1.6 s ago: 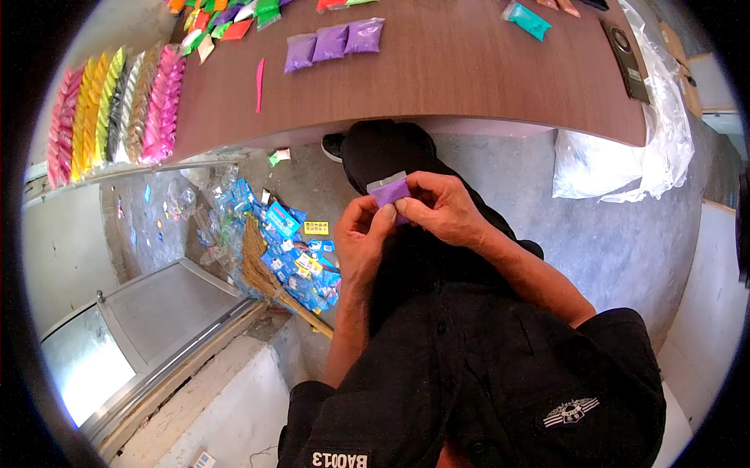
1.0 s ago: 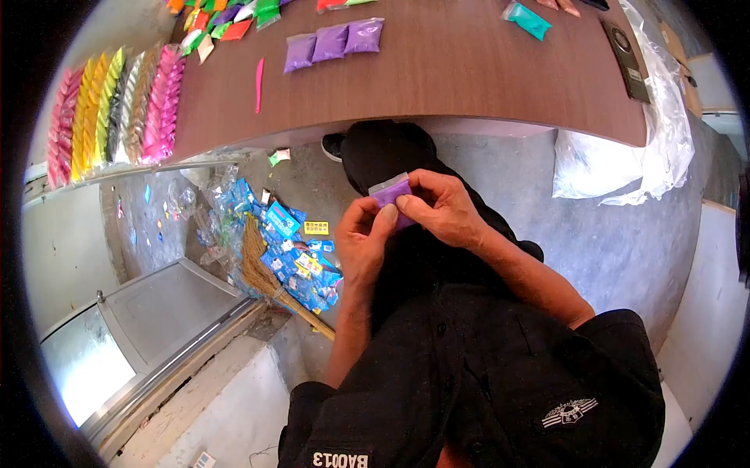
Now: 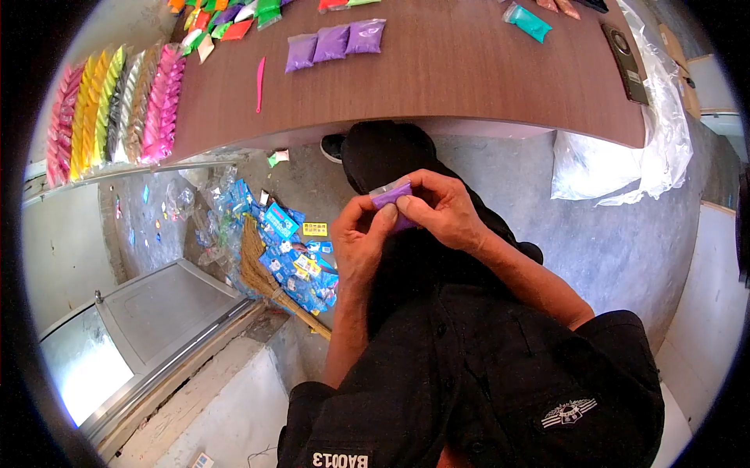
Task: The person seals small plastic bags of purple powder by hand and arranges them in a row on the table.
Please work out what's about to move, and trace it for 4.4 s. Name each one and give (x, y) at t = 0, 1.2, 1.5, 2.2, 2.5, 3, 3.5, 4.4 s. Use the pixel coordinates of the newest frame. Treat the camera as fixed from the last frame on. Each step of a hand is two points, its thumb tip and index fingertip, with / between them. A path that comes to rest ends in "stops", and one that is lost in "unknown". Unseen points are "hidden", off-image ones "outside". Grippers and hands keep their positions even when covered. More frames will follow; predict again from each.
small bag of purple powder: (394, 202) (403, 194) (408, 181) (388, 174) (389, 171) (393, 170) (393, 176) (391, 187)
left hand: (390, 208)/(388, 201) (394, 195)/(395, 193) (403, 190)/(402, 187) (385, 191)/(384, 184) (387, 192)/(385, 179) (387, 194)/(387, 181) (382, 198)/(384, 189) (384, 197)/(384, 194)
right hand: (403, 202)/(397, 196) (413, 186)/(408, 181) (416, 180)/(408, 165) (397, 185)/(391, 169) (399, 178)/(395, 164) (402, 178)/(397, 167) (404, 186)/(398, 170) (398, 193)/(392, 183)

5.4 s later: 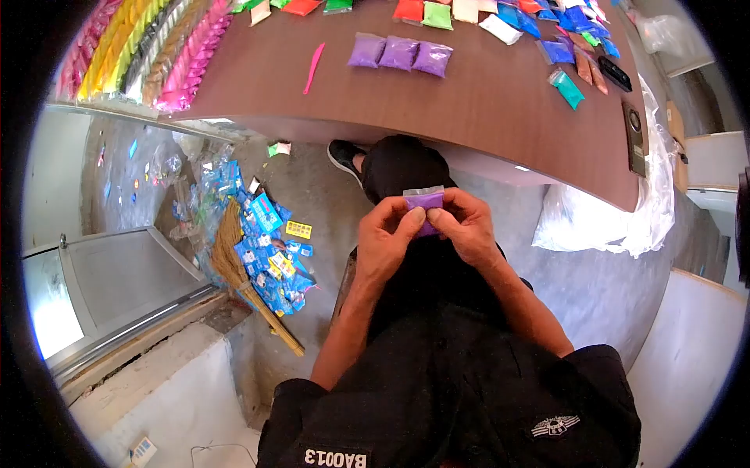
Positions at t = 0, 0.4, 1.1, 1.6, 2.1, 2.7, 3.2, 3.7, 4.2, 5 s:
small bag of purple powder: (424, 209) (422, 215) (426, 217) (428, 216) (431, 202) (440, 196) (452, 180) (502, 113) stops
left hand: (420, 211)/(419, 209) (418, 214)/(417, 213) (422, 208)/(421, 205) (423, 211)/(423, 204) (427, 214)/(424, 211) (436, 210)/(432, 201) (445, 196)/(439, 185) (342, 116)/(335, 112) (294, 60)/(280, 55) (298, 62)/(289, 58)
right hand: (432, 212)/(427, 203) (434, 210)/(427, 200) (436, 209)/(431, 204) (438, 208)/(435, 204) (442, 204)/(437, 189) (450, 204)/(444, 189) (464, 186)/(460, 174) (510, 116)/(521, 100) (490, 144)/(502, 105) (481, 154)/(496, 107)

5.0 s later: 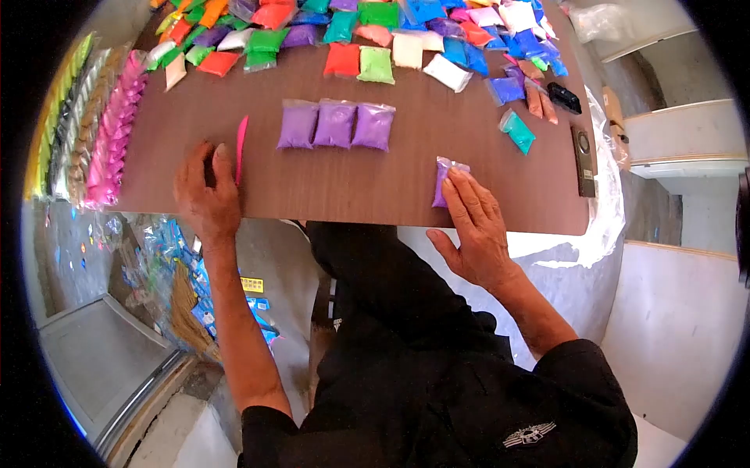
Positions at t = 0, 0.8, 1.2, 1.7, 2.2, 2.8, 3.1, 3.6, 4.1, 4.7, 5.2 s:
small bag of purple powder: (450, 183) (450, 183) (453, 182) (407, 132) (406, 132) (407, 129) (385, 117) (294, 121) stops
right hand: (435, 232)/(449, 183) (438, 230)/(451, 180) (453, 210)/(455, 177) (413, 156)/(411, 128) (412, 154)/(413, 125) (418, 151)/(420, 126) (398, 136)/(399, 111) (301, 139)/(294, 117) (300, 146)/(295, 121) (403, 112)/(408, 92) (440, 101)/(442, 93)

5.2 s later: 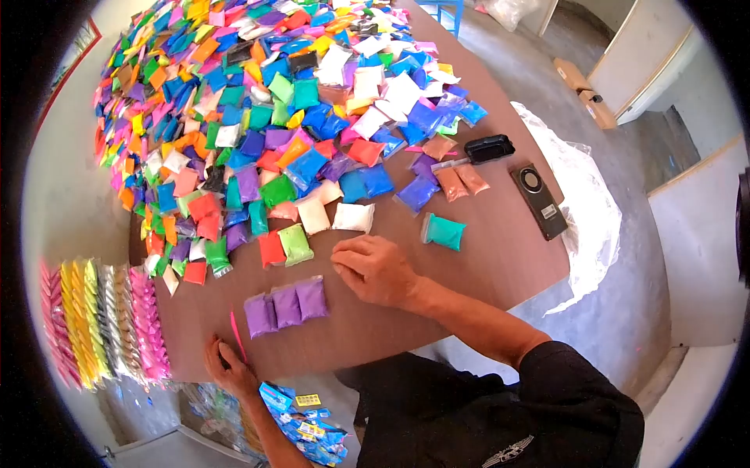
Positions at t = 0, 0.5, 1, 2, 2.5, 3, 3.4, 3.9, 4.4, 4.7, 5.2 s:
small bag of purple powder: (349, 70) (349, 70) (349, 70) (321, 94) (356, 142) (359, 260) (345, 310) (304, 325) (374, 380) (376, 397) (386, 403)
left hand: (221, 345)/(218, 341) (221, 345)/(216, 341) (222, 344)/(217, 341) (223, 344)/(219, 341) (223, 346)/(218, 341) (222, 346)/(218, 342) (222, 348)/(218, 345) (220, 350)/(216, 348) (229, 381)/(231, 372) (379, 407)/(372, 398) (388, 408)/(387, 408)
right hand: (341, 266)/(340, 259) (342, 261)/(341, 255) (348, 207)/(346, 203) (322, 91)/(322, 80) (362, 148)/(355, 137) (364, 250)/(357, 242) (348, 309)/(342, 294) (306, 327)/(300, 309) (378, 380)/(370, 356) (386, 404)/(379, 385) (396, 410)/(390, 405)

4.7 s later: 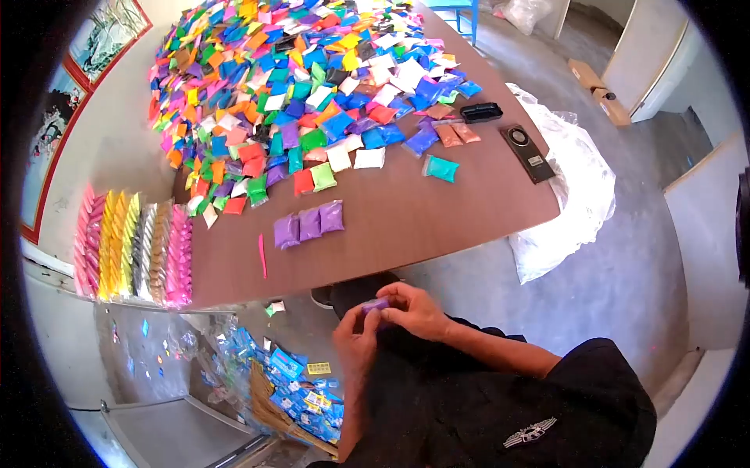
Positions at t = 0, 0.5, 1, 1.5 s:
small bag of purple powder: (375, 307) (389, 315) (398, 305) (400, 301)
left hand: (376, 312)/(372, 306) (384, 312)/(383, 316) (398, 309)/(401, 323) (404, 308)/(400, 326)
right hand: (383, 312)/(379, 295) (392, 319)/(388, 318) (405, 303)/(398, 311) (405, 298)/(403, 310)

